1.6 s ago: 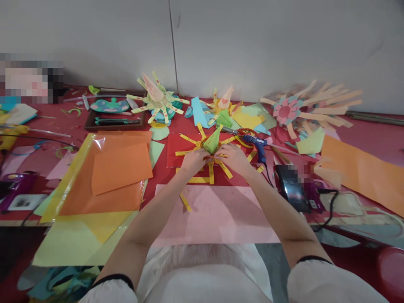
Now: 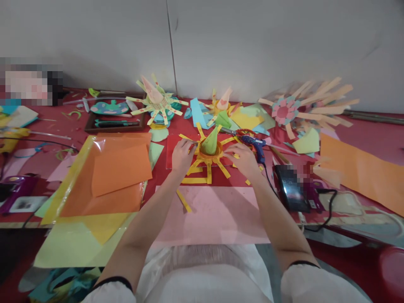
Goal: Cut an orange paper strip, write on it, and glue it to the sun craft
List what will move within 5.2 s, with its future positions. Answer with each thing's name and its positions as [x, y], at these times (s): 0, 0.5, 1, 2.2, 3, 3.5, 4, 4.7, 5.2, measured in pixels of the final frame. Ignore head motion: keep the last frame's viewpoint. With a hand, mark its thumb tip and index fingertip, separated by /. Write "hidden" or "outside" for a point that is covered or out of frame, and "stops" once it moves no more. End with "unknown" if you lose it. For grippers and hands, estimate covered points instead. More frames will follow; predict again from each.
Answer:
blue hot glue gun: [255, 145] [256, 144] [256, 143] [234, 159] [225, 161] [228, 160] [233, 162] [239, 161] [240, 161]
left hand: [195, 146]/[197, 145] [214, 132]/[215, 128] [211, 132]/[211, 130] [200, 155]/[200, 157] [200, 152]/[201, 156] [201, 154]/[201, 157] stops
right hand: [224, 153]/[224, 154] [259, 154]/[262, 154] [256, 154]/[257, 154] [231, 169]/[239, 166] [224, 170]/[230, 168] [227, 170]/[233, 168] [230, 171]/[238, 169] [234, 171]/[244, 169] [235, 171]/[245, 168]

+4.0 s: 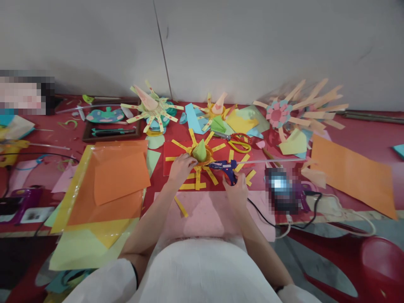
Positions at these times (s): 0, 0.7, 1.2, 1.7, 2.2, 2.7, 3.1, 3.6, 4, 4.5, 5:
blue hot glue gun: [227, 168] [232, 169] [233, 169] [238, 169] [250, 167] [258, 167] [248, 169] [228, 167] [224, 167] stops
left hand: [196, 161]/[196, 164] [198, 163]/[198, 164] [198, 163]/[198, 165] [197, 147]/[196, 142] [201, 130]/[202, 129] [207, 134]/[213, 133] [204, 144]/[207, 142] [197, 153]/[198, 151] [199, 164]/[200, 163] stops
right hand: [225, 176]/[232, 174] [228, 177]/[237, 175] [229, 177]/[238, 174] [232, 177]/[242, 175] [241, 175]/[252, 176] [249, 174]/[260, 174] [240, 176]/[250, 175] [226, 177]/[233, 173] [224, 176]/[230, 172] stops

